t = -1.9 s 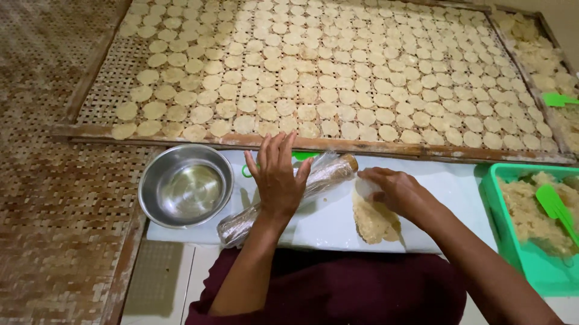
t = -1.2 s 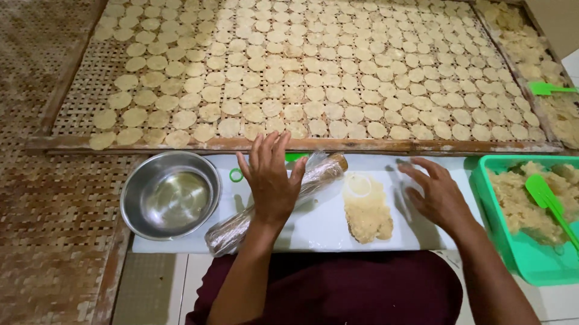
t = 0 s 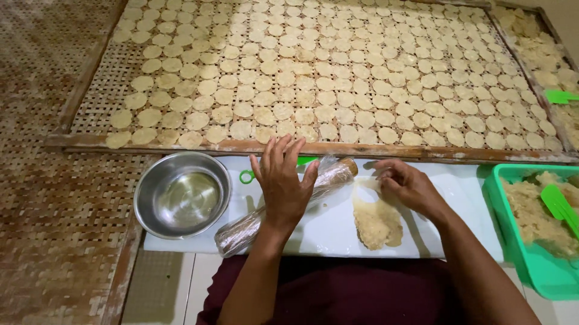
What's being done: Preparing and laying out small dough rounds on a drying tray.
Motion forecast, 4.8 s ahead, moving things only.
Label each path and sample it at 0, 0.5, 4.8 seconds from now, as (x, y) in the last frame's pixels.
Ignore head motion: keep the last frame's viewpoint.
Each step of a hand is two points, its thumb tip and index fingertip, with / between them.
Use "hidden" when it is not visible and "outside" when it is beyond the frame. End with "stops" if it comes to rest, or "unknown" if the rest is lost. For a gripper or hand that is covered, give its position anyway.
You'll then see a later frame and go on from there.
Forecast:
thin dough round: (370, 184) (387, 175) (124, 42)
left hand: (318, 163)/(304, 140) (320, 173)/(313, 153) unknown
right hand: (386, 184)/(376, 166) (408, 170)/(393, 155) (145, 34)/(132, 31)

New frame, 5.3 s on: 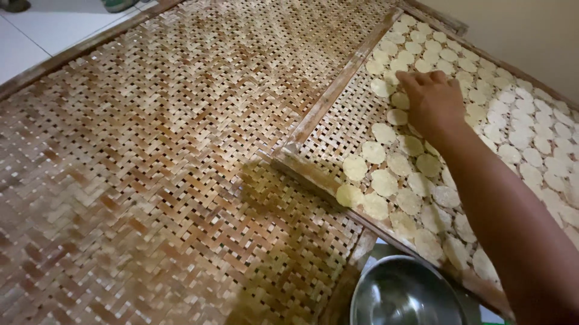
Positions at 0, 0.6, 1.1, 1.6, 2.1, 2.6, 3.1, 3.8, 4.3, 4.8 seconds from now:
right hand: (410, 106)/(399, 78) outside outside outside outside outside outside outside outside outside

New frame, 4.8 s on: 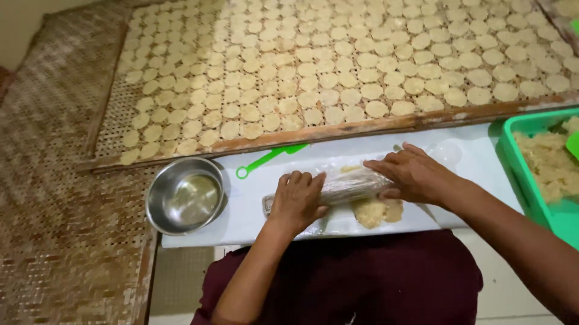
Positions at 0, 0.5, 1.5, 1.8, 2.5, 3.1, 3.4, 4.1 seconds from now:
plastic-wrapped rolling pin: (333, 191) (344, 216) (335, 181) (338, 191) (334, 177) (288, 187) (274, 196) (266, 199)
small clear cutter cup: (444, 154) (444, 154) (444, 154) (444, 154) (444, 154) (434, 152) (428, 163) (346, 178)
left hand: (326, 211)/(323, 173) (347, 225)/(326, 187) (335, 165)/(322, 134) (343, 194)/(324, 162) (338, 170)/(321, 143) (293, 203)/(269, 189) (281, 208)/(254, 197) (286, 200)/(249, 172)
right hand: (380, 196)/(368, 161) (397, 217)/(389, 186) (376, 148)/(374, 119) (383, 169)/(385, 136) (374, 153)/(374, 122) (448, 160)/(440, 135) (432, 177)/(422, 149) (357, 190)/(339, 172)

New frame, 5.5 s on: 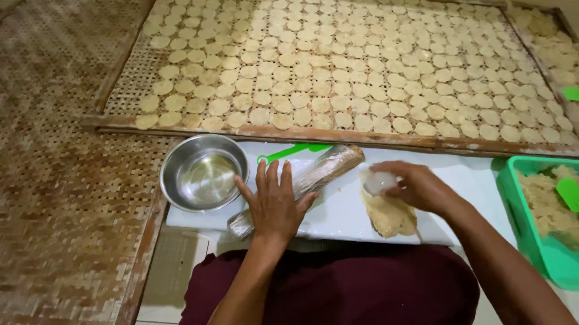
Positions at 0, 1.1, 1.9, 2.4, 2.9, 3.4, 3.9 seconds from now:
small clear cutter cup: (378, 181) (445, 173) (445, 173) (445, 173) (445, 173) (445, 173) hidden
thin dough round: hidden (374, 184) (374, 184) (377, 182) (380, 180) (387, 176) (405, 170)
right hand: (389, 193)/(376, 168) (384, 190)/(374, 176) (381, 195)/(369, 174) (385, 185)/(375, 177) (394, 186)/(383, 183) (405, 176)/(396, 170) (422, 166)/(420, 161)

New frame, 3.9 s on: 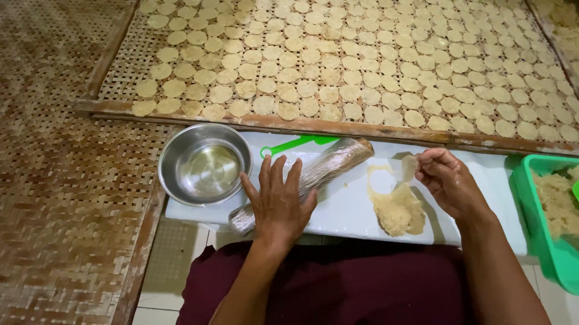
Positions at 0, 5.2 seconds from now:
plastic-wrapped rolling pin: (302, 184) (275, 170)
left hand: (314, 194)/(296, 164) (316, 200)/(320, 191)
right hand: (427, 164)/(425, 159) (303, 70)/(278, 51)

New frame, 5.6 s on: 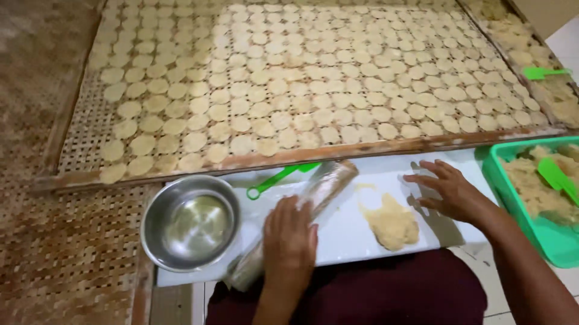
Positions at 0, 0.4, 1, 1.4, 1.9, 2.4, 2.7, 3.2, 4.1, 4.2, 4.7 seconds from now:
plastic-wrapped rolling pin: (292, 224) (296, 224) (378, 221) (379, 202) (375, 188) (373, 207) (367, 167) (316, 166) (324, 175) (328, 177) (328, 180)
left hand: (314, 228)/(308, 201) (307, 235)/(303, 199) (395, 219)/(380, 194) (386, 191)/(390, 160) (367, 163)/(380, 133) (374, 223)/(376, 188) (353, 196)/(344, 167) (321, 201)/(291, 172) (322, 205)/(304, 175) (326, 207)/(310, 177) (331, 208)/(310, 179)
right hand: (422, 201)/(409, 177) (440, 201)/(433, 168) (418, 237)/(415, 208) (425, 186)/(414, 164) (414, 162)/(408, 138) (414, 197)/(410, 168) (472, 160)/(477, 132) (398, 180)/(384, 177) (410, 211)/(413, 209) (414, 213)/(410, 207) (420, 218)/(408, 210)

